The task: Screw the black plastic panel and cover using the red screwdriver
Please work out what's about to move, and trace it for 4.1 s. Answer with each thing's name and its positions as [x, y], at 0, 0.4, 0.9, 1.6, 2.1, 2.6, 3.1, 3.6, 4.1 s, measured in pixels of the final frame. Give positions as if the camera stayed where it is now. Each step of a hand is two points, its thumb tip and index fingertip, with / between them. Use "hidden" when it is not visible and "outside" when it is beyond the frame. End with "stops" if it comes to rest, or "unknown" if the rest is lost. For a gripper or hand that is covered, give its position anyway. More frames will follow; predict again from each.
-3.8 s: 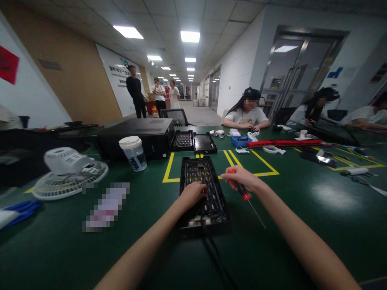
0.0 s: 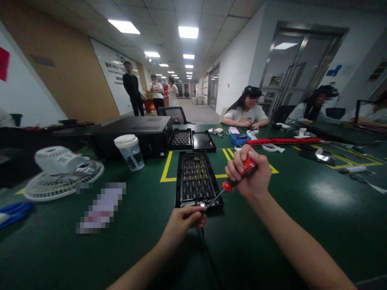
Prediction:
red and black screwdriver: [234, 180] [239, 169] [219, 168] [213, 171] [212, 172] [211, 171] [210, 173] [209, 173] [205, 175]
left hand: [202, 213]/[204, 209] [197, 208]/[200, 203] stops
right hand: [249, 153]/[248, 162] [258, 141]/[253, 149] [224, 142]/[221, 148] [214, 148]/[212, 154] [212, 149]/[210, 155] [214, 149]/[211, 154] [211, 150]/[209, 155] [210, 151]/[207, 157] [204, 154]/[202, 161]

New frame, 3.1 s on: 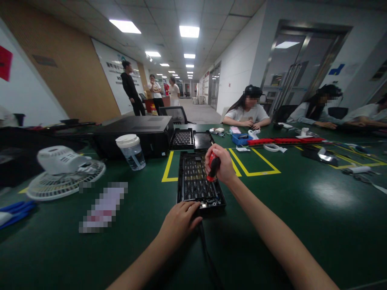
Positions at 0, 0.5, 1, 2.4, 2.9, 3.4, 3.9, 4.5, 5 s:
right hand: [213, 150]/[211, 155] [212, 151]/[210, 157] [206, 154]/[204, 161] [206, 155]/[204, 159] [203, 156]/[207, 161] [201, 156]/[209, 161] [202, 156]/[211, 161] [198, 157]/[206, 159] [205, 152]/[202, 163]

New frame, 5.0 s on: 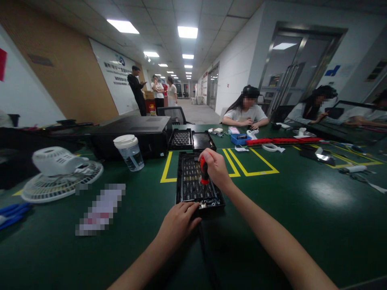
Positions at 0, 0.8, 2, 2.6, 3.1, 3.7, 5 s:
right hand: [204, 152]/[201, 163] [204, 153]/[200, 163] [199, 155]/[208, 164] [198, 156]/[209, 163] [198, 157]/[211, 163] [200, 156]/[207, 160] [207, 152]/[200, 161]

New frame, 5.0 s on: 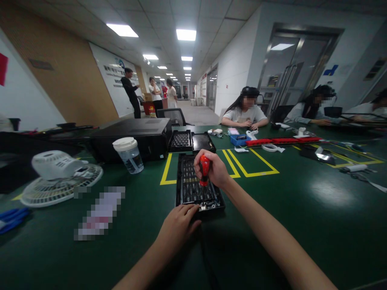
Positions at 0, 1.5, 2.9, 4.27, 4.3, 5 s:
left hand: [197, 220]/[201, 206] [197, 220]/[201, 206] [197, 221]/[200, 206] [197, 221]/[195, 207] [197, 222]/[195, 207] [186, 215]/[190, 211]
right hand: [205, 154]/[199, 163] [201, 157]/[202, 161] [197, 159]/[205, 162] [198, 158]/[205, 159] [198, 158]/[206, 159] [200, 158]/[203, 159]

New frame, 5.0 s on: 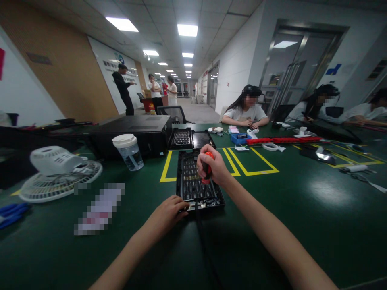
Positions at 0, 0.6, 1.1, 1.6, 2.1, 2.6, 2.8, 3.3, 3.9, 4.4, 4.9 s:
right hand: [201, 156]/[204, 157] [209, 152]/[197, 160] [207, 154]/[198, 159] [204, 158]/[200, 160] [202, 159]/[205, 161] [200, 159]/[209, 160] [200, 159]/[209, 159] [197, 160]/[207, 158] [196, 158]/[201, 159] [197, 156]/[191, 158] [197, 158]/[196, 161]

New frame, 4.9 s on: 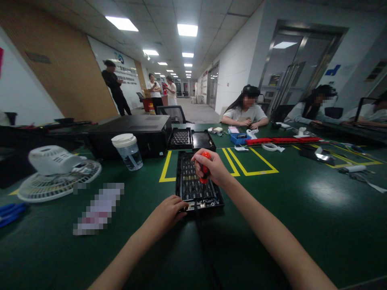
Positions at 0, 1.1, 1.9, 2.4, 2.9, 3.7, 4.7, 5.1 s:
right hand: [196, 157]/[195, 161] [203, 154]/[193, 162] [201, 159]/[199, 163] [201, 159]/[202, 162] [199, 160]/[205, 161] [199, 160]/[207, 161] [196, 157]/[193, 158] [194, 160]/[196, 162]

